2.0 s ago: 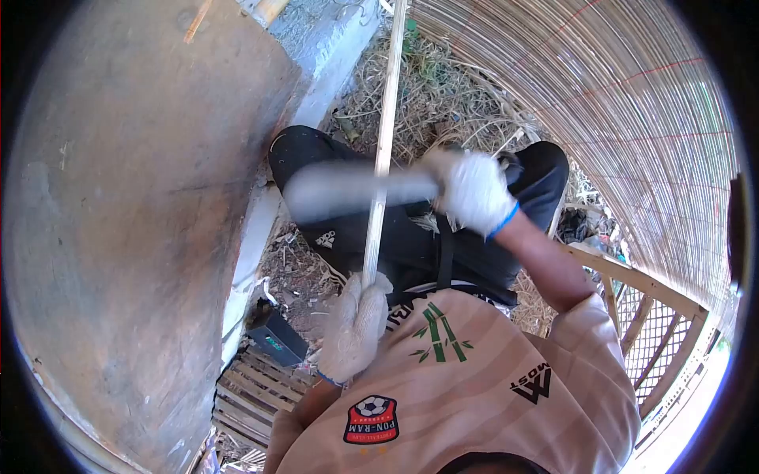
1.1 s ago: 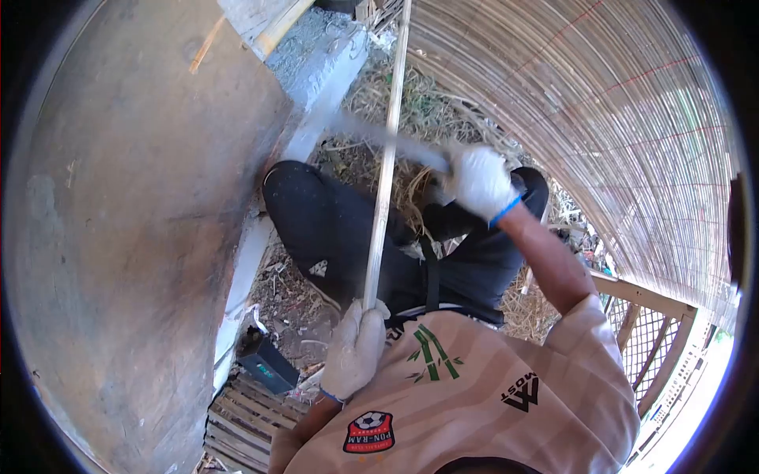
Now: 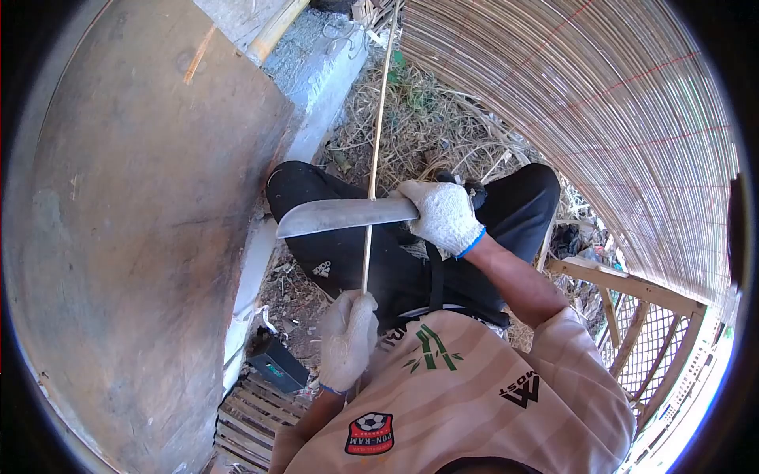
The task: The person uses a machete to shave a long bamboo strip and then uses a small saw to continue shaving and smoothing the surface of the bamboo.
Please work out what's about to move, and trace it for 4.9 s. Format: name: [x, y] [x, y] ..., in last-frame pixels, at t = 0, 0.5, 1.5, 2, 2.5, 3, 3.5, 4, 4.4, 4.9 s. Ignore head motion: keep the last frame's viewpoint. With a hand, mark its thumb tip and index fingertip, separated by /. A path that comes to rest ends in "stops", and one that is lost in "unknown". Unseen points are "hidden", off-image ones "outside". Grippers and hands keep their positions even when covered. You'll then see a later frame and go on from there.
long bamboo strip: [375, 160] [376, 158] [374, 158] [369, 145] [361, 157] [368, 157] [363, 166] [354, 165] [351, 166] [349, 172]
steel machete: [353, 213] [347, 252] [404, 88] [425, 68] [346, 213] [352, 179] [410, 49] [440, 76] [349, 215] [345, 232]
left hand: [365, 298]/[373, 306] [364, 297]/[376, 308] [361, 301]/[372, 311] [355, 303]/[366, 314] [354, 298]/[361, 307] [363, 303]/[366, 309] [355, 308]/[356, 313] [342, 326]/[341, 330] [341, 324]/[337, 326] [341, 319]/[334, 322]
right hand: [408, 218]/[401, 198] [408, 241]/[392, 222] [436, 125]/[444, 123] [438, 105]/[452, 108] [413, 210]/[407, 194] [417, 181]/[416, 165] [437, 80]/[448, 86] [438, 80]/[448, 84] [402, 204]/[395, 190] [402, 217]/[389, 198]

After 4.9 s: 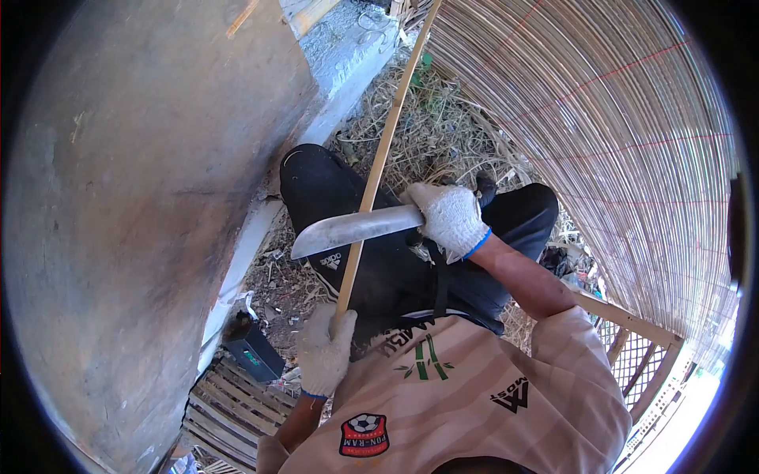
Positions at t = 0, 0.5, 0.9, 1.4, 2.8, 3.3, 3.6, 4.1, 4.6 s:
long bamboo strip: [378, 166] [387, 165] [381, 166] [380, 168] [388, 162] [394, 170] [384, 158] outside hidden
steel machete: [361, 226] [456, 119] [421, 101] [449, 79] [457, 89] [413, 119] [398, 119] [279, 192] [467, 145]
left hand: [350, 315]/[341, 317] [355, 318]/[346, 320] [346, 321]/[337, 322] [341, 335]/[333, 335] [344, 333]/[349, 346] [351, 331]/[356, 347] [347, 353]/[340, 349] [331, 257]/[307, 234] [241, 188]/[262, 176]
right hand: [420, 219]/[410, 198] [468, 152]/[472, 143] [448, 137]/[451, 128] [459, 108]/[463, 109] [460, 128]/[469, 134] [399, 159]/[404, 175] [386, 172]/[378, 185] [326, 255]/[322, 225] [439, 217]/[416, 214]

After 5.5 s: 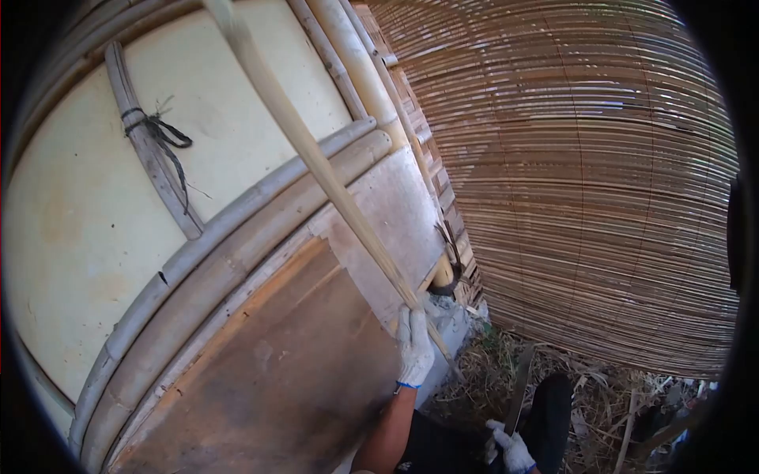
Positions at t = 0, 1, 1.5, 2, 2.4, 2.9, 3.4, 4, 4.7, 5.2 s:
long bamboo strip: [344, 204] [339, 323] [323, 351] [362, 370] [388, 384] [383, 389] [393, 382] [387, 385] [367, 396] [370, 394]
steel machete: [519, 391] [501, 403] [498, 404] [479, 383] [377, 401] [385, 389] [400, 369] [411, 357] [414, 369] [416, 370]
left hand: [421, 316]/[418, 311] [201, 337]/[229, 339] [141, 400]/[171, 392] [286, 433]/[326, 410] [368, 441]/[358, 440] [337, 446]/[355, 441] [347, 444]/[365, 439] [334, 448]/[355, 442] [320, 453]/[345, 446] [321, 454]/[349, 446]
right hand: [494, 432]/[489, 423] [486, 427]/[478, 431] [484, 428]/[478, 432] [462, 424]/[465, 427] [418, 428]/[426, 428] [417, 405]/[427, 415] [426, 395]/[430, 404] [426, 385]/[433, 396] [423, 388]/[429, 399] [428, 384]/[434, 400]

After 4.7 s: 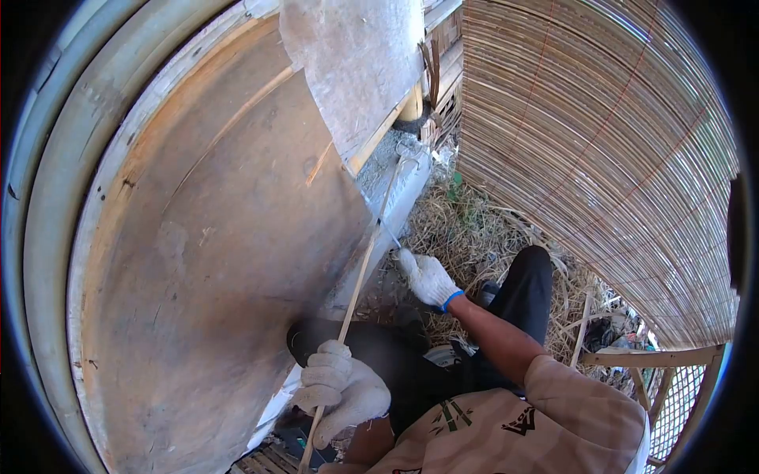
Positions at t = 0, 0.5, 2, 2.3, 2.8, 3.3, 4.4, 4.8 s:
long bamboo strip: [355, 296] [358, 291] [377, 288] [379, 287] [384, 284] hidden [351, 291] [371, 278]
steel machete: [385, 228] [387, 227] [377, 235] [380, 233] [373, 237] [387, 214] [362, 238] [353, 260]
left hand: [310, 420]/[337, 386] [313, 420]/[343, 385] [322, 407]/[361, 390] [327, 407]/[364, 390] [331, 405]/[366, 387] unknown
right hand: [401, 255]/[404, 268] [405, 249]/[409, 268] [403, 277]/[405, 281] [405, 274]/[406, 277] [404, 266]/[410, 273] [407, 246]/[409, 258] [394, 277]/[392, 288] [393, 284]/[390, 288]

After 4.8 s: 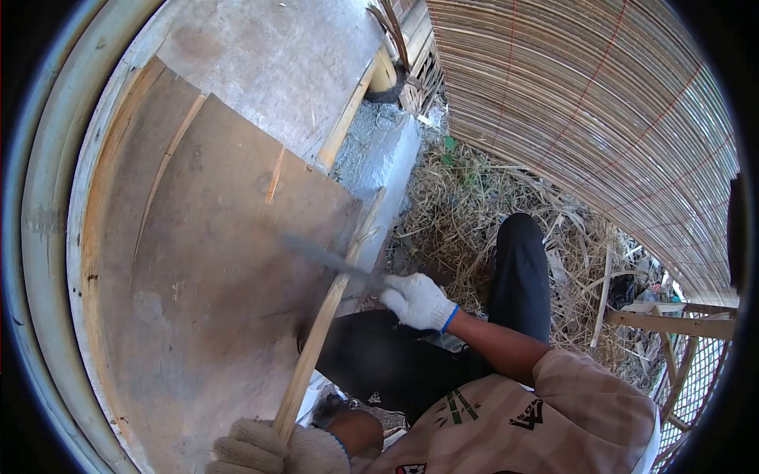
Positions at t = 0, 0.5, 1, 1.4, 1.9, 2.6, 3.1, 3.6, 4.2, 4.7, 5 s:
long bamboo strip: [320, 326] [343, 322] [353, 320] [364, 309] [385, 291] [400, 268] [395, 272] [349, 323] [204, 360] [101, 412] [124, 401]
steel machete: [339, 264] [352, 259] [360, 255] [358, 267] [381, 226] [385, 220] [370, 241] [418, 225] [446, 233] [400, 275] [374, 257]
left hand: outside outside outside outside outside outside/[388, 472] outside/[354, 460] outside/[283, 455] [92, 353]/[157, 367] unknown
right hand: [383, 285]/[384, 285] [389, 292]/[393, 291] [398, 282]/[404, 286] [407, 279]/[413, 281] [411, 258]/[414, 267] [412, 247]/[415, 264] [408, 256]/[412, 264] [426, 258]/[434, 259] [453, 288]/[454, 278] [434, 326]/[437, 325] [415, 330]/[420, 331]

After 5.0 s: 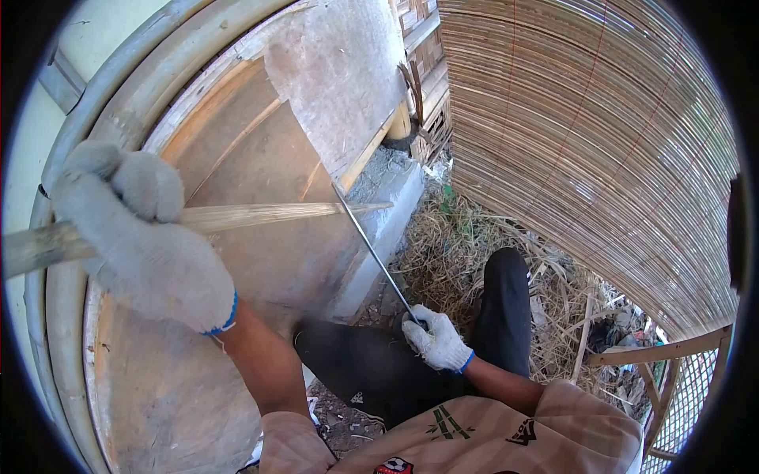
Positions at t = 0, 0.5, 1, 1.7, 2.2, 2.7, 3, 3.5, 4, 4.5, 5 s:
long bamboo strip: [213, 218] [212, 235] [242, 224] [254, 224] [258, 227] [234, 268] [231, 276] [233, 276] [235, 269] stops
steel machete: [377, 258] [357, 261] [329, 259] [340, 245] [327, 255] [356, 256] [356, 267] [345, 267] [351, 271] [362, 255] [348, 266]
left hand: [83, 164]/[130, 160] [57, 199]/[99, 156] [60, 215]/[114, 225] [72, 212]/[95, 199] [72, 236]/[101, 204] [87, 309]/[105, 266] [86, 317]/[124, 316] [79, 313]/[124, 334] [81, 304]/[123, 315] [76, 299]/[124, 326] [87, 308]/[123, 308]
right hand: [405, 325]/[408, 329] [395, 323]/[395, 333] [379, 312]/[383, 330] [386, 299]/[385, 305] [390, 296]/[391, 300] [392, 306]/[395, 314] [392, 308]/[401, 319] [391, 312]/[396, 318] [400, 309]/[404, 318] [400, 300]/[405, 310] [395, 300]/[400, 308]

